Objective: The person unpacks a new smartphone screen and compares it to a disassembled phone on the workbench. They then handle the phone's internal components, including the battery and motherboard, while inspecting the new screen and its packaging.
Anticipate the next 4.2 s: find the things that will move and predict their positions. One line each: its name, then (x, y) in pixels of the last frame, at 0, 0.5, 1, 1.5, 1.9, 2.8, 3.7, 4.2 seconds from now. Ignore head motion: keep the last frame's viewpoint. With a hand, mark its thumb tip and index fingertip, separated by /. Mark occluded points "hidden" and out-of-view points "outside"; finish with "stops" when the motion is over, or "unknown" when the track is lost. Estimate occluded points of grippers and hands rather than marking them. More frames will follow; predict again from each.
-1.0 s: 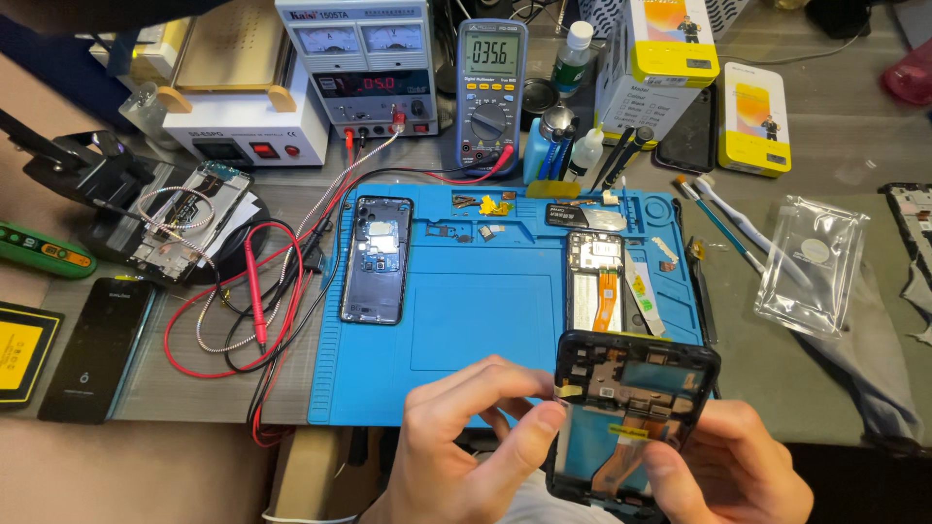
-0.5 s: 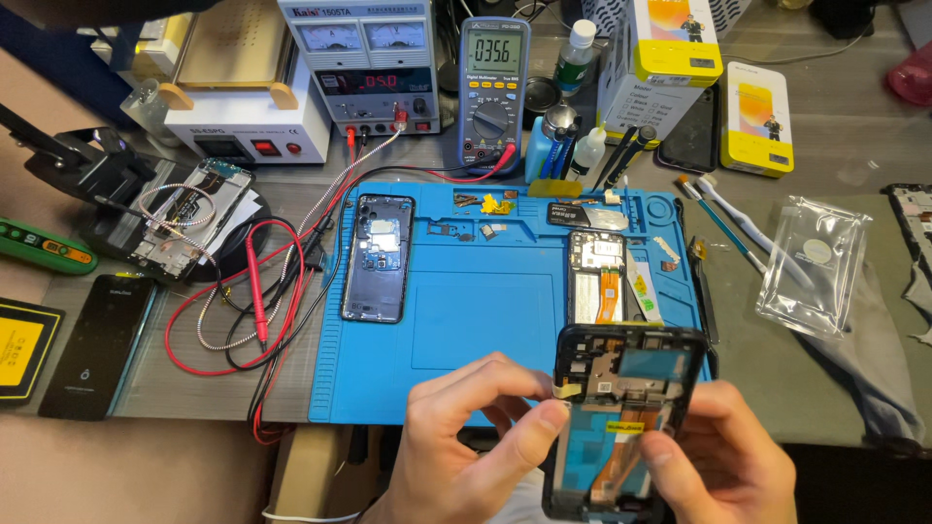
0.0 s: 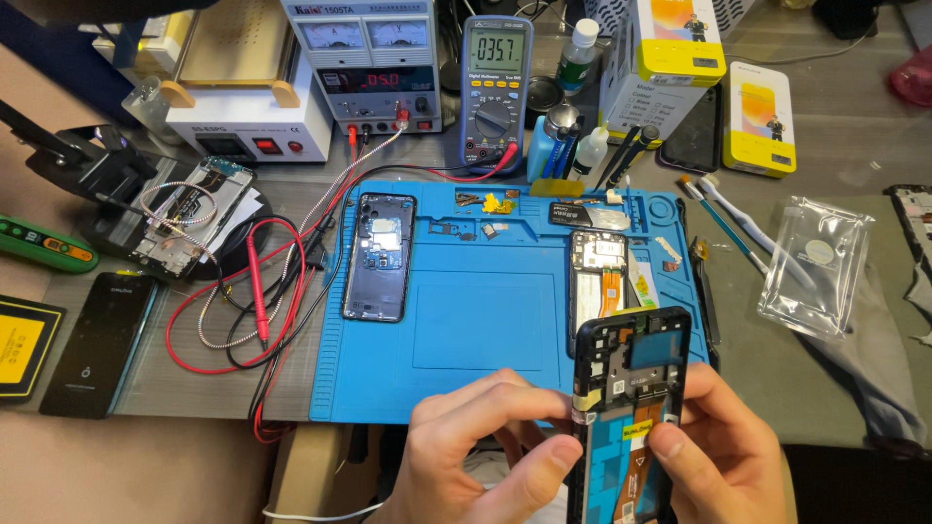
black phone screen assembly with orange flex cable: (629, 419) (641, 428) (627, 425) (628, 429) (612, 412) (565, 364) (596, 350) (585, 336)
left hand: (573, 449)/(573, 428) (571, 444)/(574, 429) (574, 461)/(572, 436) (557, 428)/(567, 420) (560, 417)/(563, 406) (547, 380)/(549, 369) (581, 390)/(588, 362) (578, 394)/(565, 366)
right hand: (659, 438)/(648, 412) (667, 454)/(672, 432) (657, 444)/(648, 417) (661, 463)/(665, 441) (648, 428)/(646, 404) (609, 399)/(588, 359) (612, 351)/(621, 351) (615, 348)/(621, 329)

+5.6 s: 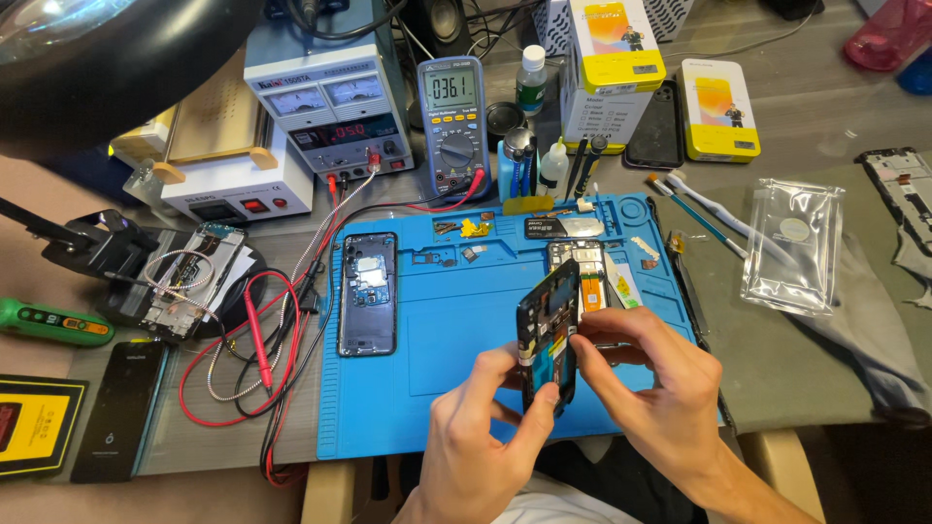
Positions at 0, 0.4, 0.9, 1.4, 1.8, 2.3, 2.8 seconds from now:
black phone screen assembly with orange flex cable: (549, 342) (563, 351) (570, 358) (553, 343) (561, 351) stops
left hand: (551, 399)/(530, 354) (554, 397)/(550, 371) (559, 393)/(555, 367) (548, 397)/(536, 367) (552, 392)/(550, 361) (554, 396)/(546, 363) (555, 395)/(552, 357)
right hand: (579, 351)/(587, 333) (583, 352)/(587, 343) (587, 347)/(591, 355) (582, 349)/(577, 336) (584, 351)/(582, 346) (581, 349)/(578, 340) (582, 348)/(581, 347)

